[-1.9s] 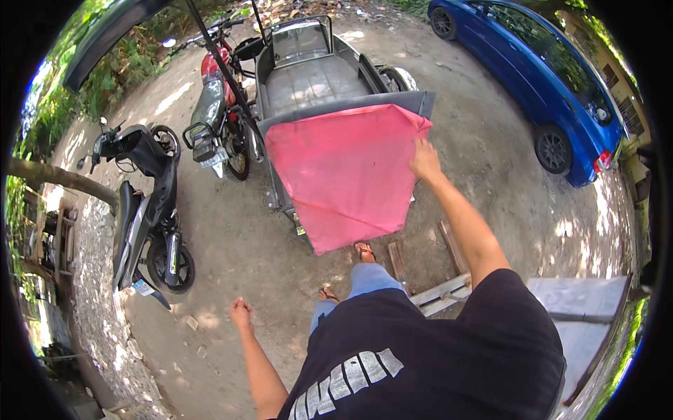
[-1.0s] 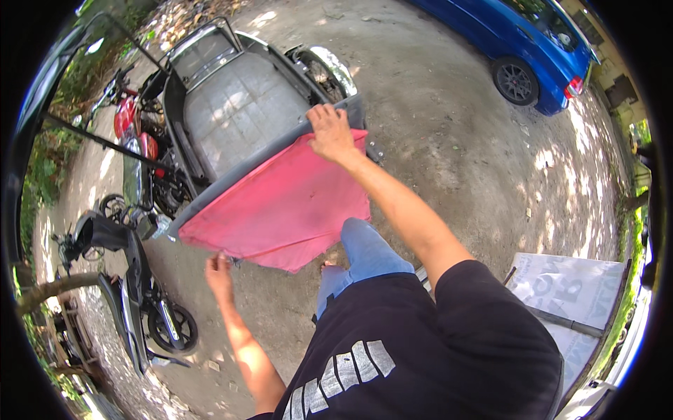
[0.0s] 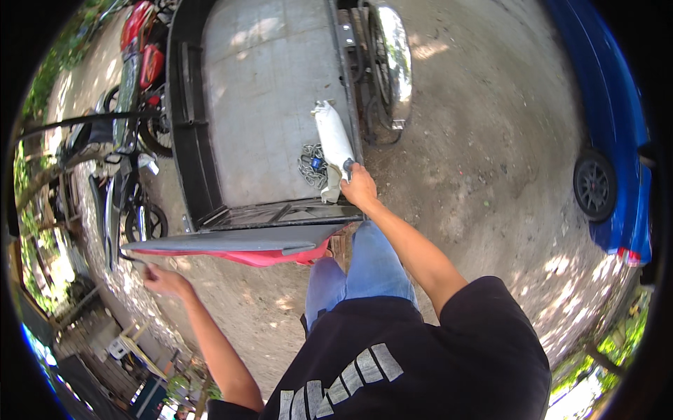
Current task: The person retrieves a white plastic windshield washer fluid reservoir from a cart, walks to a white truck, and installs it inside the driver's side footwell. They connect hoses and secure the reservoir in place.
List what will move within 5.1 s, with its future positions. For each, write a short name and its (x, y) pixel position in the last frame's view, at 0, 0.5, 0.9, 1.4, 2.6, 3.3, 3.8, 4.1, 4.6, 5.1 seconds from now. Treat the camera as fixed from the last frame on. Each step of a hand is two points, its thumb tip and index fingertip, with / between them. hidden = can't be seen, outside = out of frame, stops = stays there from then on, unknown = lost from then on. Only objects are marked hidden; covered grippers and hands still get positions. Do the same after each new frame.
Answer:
white plastic washer fluid reservoir: (334, 147) (334, 144) (330, 136) (328, 95) (122, 349) (186, 351) (211, 365) (217, 371) (214, 374) (219, 383)
left hand: (152, 263)/(148, 266) (332, 347)/(320, 347) (327, 325)/(318, 326) (318, 297)/(311, 297) (251, 306)/(250, 303) (214, 350)/(214, 348) (214, 350)/(220, 365) (219, 366)/(221, 376) (219, 369)/(221, 373) (227, 377)/(229, 380)
right hand: (343, 182)/(352, 170) (328, 162)/(358, 139) (322, 154)/(353, 126) (336, 123)/(353, 73) (135, 410)/(98, 374) (189, 354)/(174, 341) (218, 365)/(203, 347) (222, 371)/(222, 359) (222, 377)/(222, 364) (215, 388)/(210, 382)

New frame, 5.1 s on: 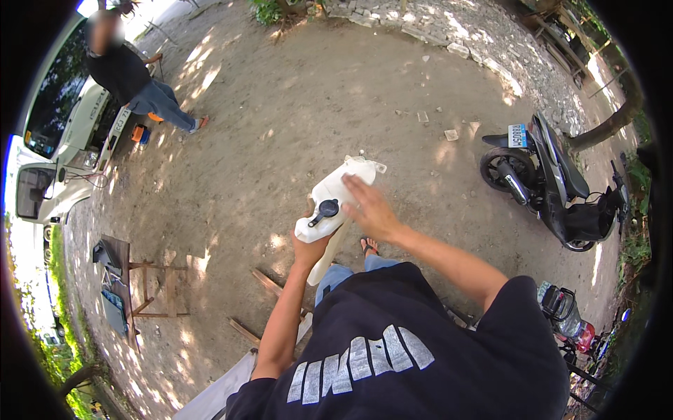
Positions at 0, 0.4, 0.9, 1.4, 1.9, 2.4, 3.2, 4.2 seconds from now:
white plastic washer fluid reservoir: (334, 199) (312, 216) (316, 217) (332, 206) (336, 207) (335, 206) (333, 208) (271, 231)
left hand: (336, 226)/(325, 214) (305, 245)/(291, 234) (311, 248)/(296, 237) (317, 241)/(298, 226) (321, 232)/(303, 222) (309, 217)/(292, 217) (293, 216)/(281, 217) (217, 259)/(214, 257)
right hand: (340, 208)/(345, 178) (361, 204)/(365, 185) (380, 189)/(370, 199) (398, 189)/(397, 189) (407, 194)/(405, 191) (409, 194)/(406, 191) (403, 198)/(403, 194) (431, 243)/(432, 248)

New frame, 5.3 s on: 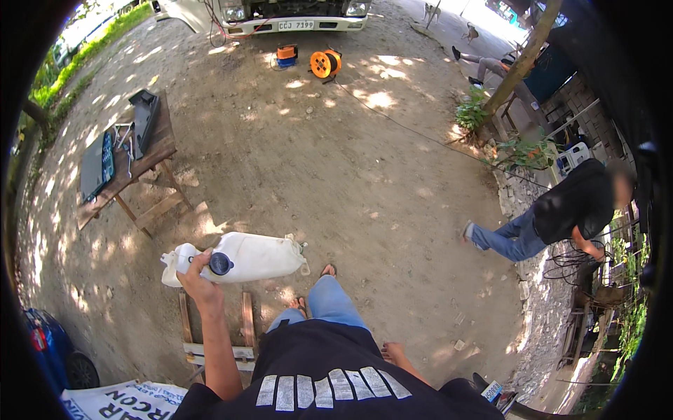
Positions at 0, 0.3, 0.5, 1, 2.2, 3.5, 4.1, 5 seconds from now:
white plastic washer fluid reservoir: (244, 258) (239, 207) (239, 176) (248, 132) (222, 61) (191, 42) (172, 34) (171, 24)
left hand: (204, 256)/(195, 251) (193, 207)/(188, 206) (188, 176)/(187, 176) (189, 121)/(191, 123) (182, 51)/(185, 53) (168, 27)/(168, 28) (147, 36)/(148, 37) (171, 15)/(175, 16)
right hand: (384, 343)/(381, 344) (382, 316)/(380, 319) (373, 251)/(373, 255) (349, 189)/(349, 195) (326, 206)/(323, 213) (225, 60)/(229, 61) (253, 65)/(257, 67) (217, 80)/(216, 85)

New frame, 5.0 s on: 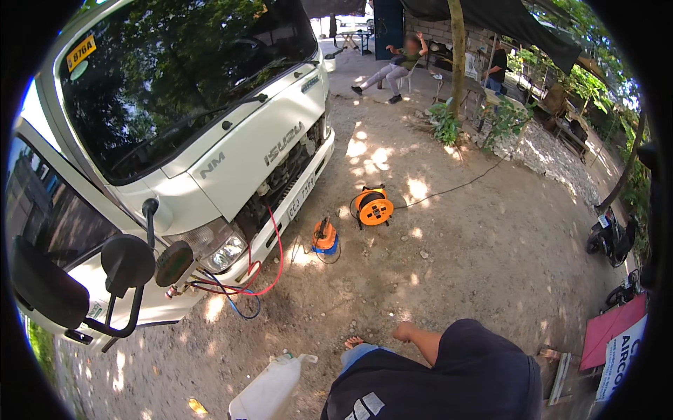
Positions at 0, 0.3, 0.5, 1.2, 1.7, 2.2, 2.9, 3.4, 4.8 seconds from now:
white plastic washer fluid reservoir: (267, 392) (264, 380) (265, 372) (259, 373) (254, 395) outside outside hidden (76, 363)
left hand: (221, 380)/(225, 371) (217, 370)/(221, 362) (216, 363)/(220, 355) (209, 364)/(213, 357) (201, 391)/(204, 384) outside unknown
right hand: (393, 335)/(399, 338) (384, 330)/(389, 332) (381, 326)/(384, 329) (387, 332)/(391, 337) (379, 336)/(385, 340) (352, 342)/(359, 344) (275, 346)/(279, 347) (183, 410)/(187, 408) (159, 392)/(161, 394)

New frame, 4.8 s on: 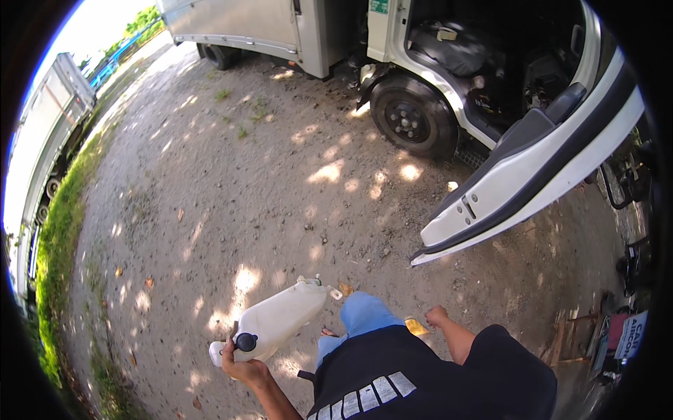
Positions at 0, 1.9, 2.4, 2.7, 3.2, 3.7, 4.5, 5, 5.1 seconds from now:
white plastic washer fluid reservoir: (279, 320) (499, 99) (516, 102) (514, 108) (504, 114) (500, 118) (499, 120) (498, 125) (498, 126)
left hand: (226, 344)/(227, 337) (505, 95)/(508, 98) (524, 100)/(526, 105) (521, 109)/(522, 112) (511, 115)/(512, 117) (502, 121)/(505, 124) (506, 127)/(510, 130) stops
right hand: (425, 315)/(425, 318) (451, 178)/(450, 182) (486, 153)/(492, 166) (497, 120)/(518, 131) (493, 119)/(515, 130) (486, 124)/(505, 137) (471, 106)/(478, 110) (476, 112)/(479, 114) (488, 115)/(489, 117)

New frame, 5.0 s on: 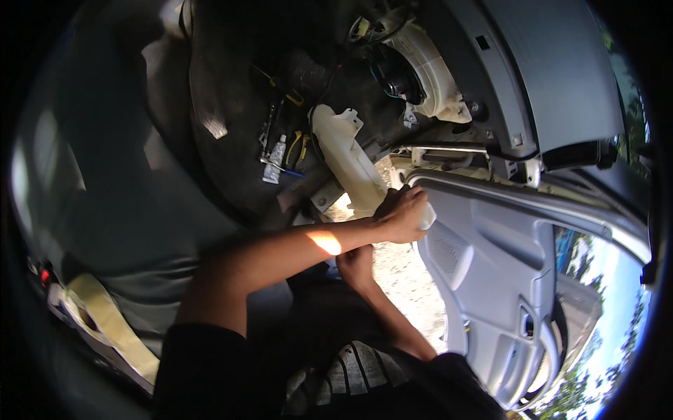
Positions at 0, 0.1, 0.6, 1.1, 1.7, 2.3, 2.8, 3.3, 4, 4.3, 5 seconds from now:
white plastic washer fluid reservoir: (360, 176) (359, 174) (358, 179) (359, 181) (352, 179) (356, 185) (356, 178) (352, 159) (366, 161) (388, 136) (401, 176)
paintbrush with red-tipped wooden handle: (355, 240) (378, 265) (373, 125) (352, 120) (369, 180) (365, 168) (370, 173) (294, 159) (294, 159) (294, 159) hidden
left hand: (420, 230)/(421, 204) (419, 232)/(420, 206) (416, 231)/(420, 205) (415, 238)/(418, 213) (416, 240)/(420, 212) (417, 233)/(425, 207) (425, 237)/(428, 222) (418, 233)/(421, 209) (429, 227)/(428, 198) (453, 220)/(454, 188) (452, 182)/(451, 170)
right hand: (335, 244)/(335, 234) (386, 267)/(386, 260) (372, 131)/(380, 129) (348, 124)/(364, 132) (364, 175)/(373, 171) (360, 176)/(370, 169) (359, 171)/(370, 168) (341, 200)/(344, 179) (389, 219)/(420, 204) (407, 204)/(442, 188) (393, 228)/(429, 211)

